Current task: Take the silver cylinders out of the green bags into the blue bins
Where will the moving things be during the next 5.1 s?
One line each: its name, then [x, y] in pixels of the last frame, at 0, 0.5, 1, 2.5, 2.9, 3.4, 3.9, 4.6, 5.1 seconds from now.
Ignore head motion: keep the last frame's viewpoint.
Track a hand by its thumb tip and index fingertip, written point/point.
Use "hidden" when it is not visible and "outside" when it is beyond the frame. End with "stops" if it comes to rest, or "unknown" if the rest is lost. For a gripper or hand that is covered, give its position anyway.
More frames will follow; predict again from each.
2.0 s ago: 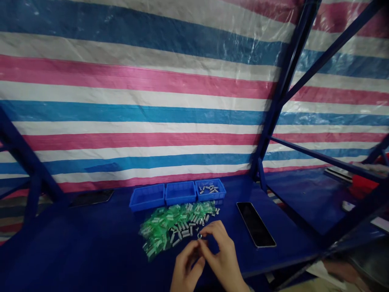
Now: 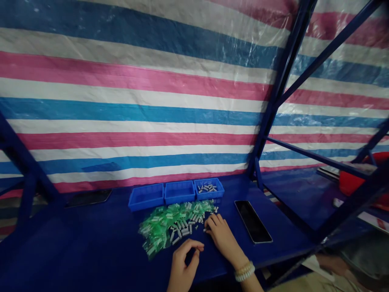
small silver cylinder: [205, 230] [204, 232] [199, 230] [201, 231] [197, 233] hidden hidden hidden hidden
small silver cylinder: hidden hidden hidden hidden hidden hidden [176, 240] [197, 243] [197, 240]
left hand: [199, 248]/[205, 250] [196, 246]/[199, 234] [191, 246]/[192, 232] [192, 249]/[197, 229] [188, 252]/[193, 235] [187, 251]/[194, 242] [173, 245]/[177, 236] [192, 249]/[195, 244] [195, 251]/[194, 246]
right hand: [211, 228]/[206, 228] [204, 234]/[200, 235] [198, 232]/[198, 231] [204, 233]/[203, 232] [200, 235]/[196, 233] [203, 211]/[202, 209] [204, 224]/[198, 221] [195, 245]/[193, 244] [197, 243]/[200, 241]

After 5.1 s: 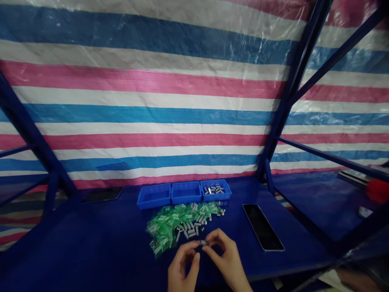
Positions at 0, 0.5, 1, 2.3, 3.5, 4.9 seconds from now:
small silver cylinder: [203, 243] [210, 190] hidden hidden hidden hidden
small silver cylinder: hidden hidden [192, 236] [206, 231] [200, 237] hidden
left hand: [201, 254]/[200, 249] [190, 248]/[195, 248] [181, 251]/[184, 252] [194, 255]/[198, 243] [193, 256]/[194, 236] [196, 259]/[202, 251]
right hand: [203, 246]/[206, 244] [214, 192]/[212, 186] [200, 240]/[192, 238] [205, 233]/[203, 232] [205, 240]/[201, 239] [203, 231]/[197, 231]

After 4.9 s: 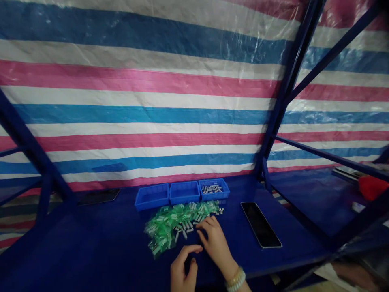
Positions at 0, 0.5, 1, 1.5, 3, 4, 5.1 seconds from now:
small silver cylinder: [190, 230] [191, 235] [200, 244] [201, 251] hidden hidden hidden
left hand: [195, 259]/[201, 251] [194, 260]/[202, 254] [199, 262]/[199, 245] [196, 269]/[197, 250] [181, 266]/[178, 257] [185, 204]/[188, 192] [178, 206]/[184, 197]
right hand: [202, 231]/[196, 231] [199, 236]/[194, 233] [201, 247]/[198, 246] [201, 253]/[201, 250] [185, 241]/[187, 239] [189, 195]/[191, 193] [199, 220]/[197, 221]

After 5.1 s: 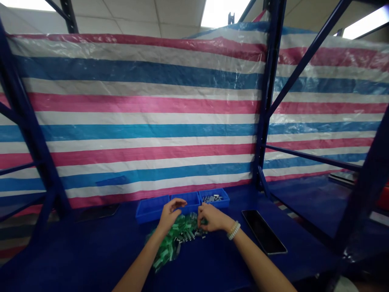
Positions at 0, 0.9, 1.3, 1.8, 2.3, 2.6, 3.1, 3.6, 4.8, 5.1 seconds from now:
left hand: [180, 214]/[185, 204] [187, 215]/[191, 207] [191, 223]/[198, 215] [186, 218]/[193, 208] [191, 235]/[198, 233] [194, 241]/[197, 241] [197, 217]/[198, 217] [196, 216]/[197, 216] [185, 243]/[192, 240] [197, 231]/[199, 229]
right hand: [201, 230]/[199, 231] [197, 214]/[195, 213] [193, 214]/[192, 212] [192, 211]/[194, 207] [213, 194]/[210, 190] [209, 197]/[205, 196] [198, 210]/[199, 214] [197, 215]/[196, 213] [209, 201]/[206, 200] [204, 205]/[201, 205]

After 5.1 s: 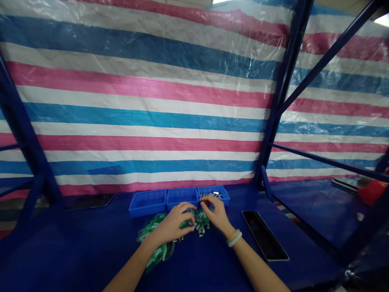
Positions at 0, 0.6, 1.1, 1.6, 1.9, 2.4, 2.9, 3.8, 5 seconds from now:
small silver cylinder: [194, 227] [189, 212] [194, 211] [204, 200] hidden hidden hidden hidden hidden
small silver cylinder: hidden hidden hidden hidden hidden hidden [192, 213] [196, 204] hidden
left hand: [193, 229]/[195, 227] [192, 212]/[192, 214] [197, 216]/[194, 214] [188, 220]/[190, 222] [180, 219]/[190, 219] [180, 239]/[185, 238] [193, 213]/[193, 214] [192, 210]/[189, 211] [157, 258]/[162, 250]
right hand: [202, 202]/[199, 202] [191, 212]/[191, 212] [193, 212]/[193, 211] [201, 202]/[201, 199] [218, 190]/[217, 184] [212, 195]/[209, 192] [192, 213]/[192, 214] [196, 209]/[197, 207] [178, 256]/[169, 253]

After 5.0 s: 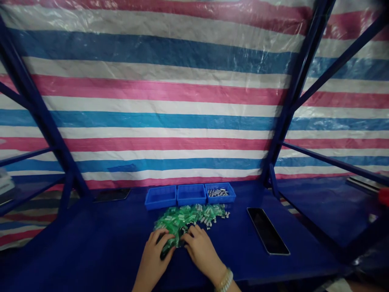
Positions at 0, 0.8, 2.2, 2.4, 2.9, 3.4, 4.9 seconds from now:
small silver cylinder: hidden [189, 234] [217, 186] hidden hidden hidden hidden
pile of green plastic bags: [175, 224] [177, 220] [177, 220] [177, 220] [177, 220] [177, 220] [184, 218]
left hand: [172, 245]/[175, 239] [182, 245]/[187, 242] [190, 242]/[194, 238] [181, 244]/[183, 244] [183, 244]/[185, 248] [192, 244]/[191, 232] [189, 228]/[192, 206]
right hand: [189, 244]/[181, 242] [195, 238]/[191, 237] [220, 188]/[218, 180] [207, 212]/[203, 212] [187, 227]/[187, 227] [202, 233]/[198, 231] [200, 219]/[196, 207]

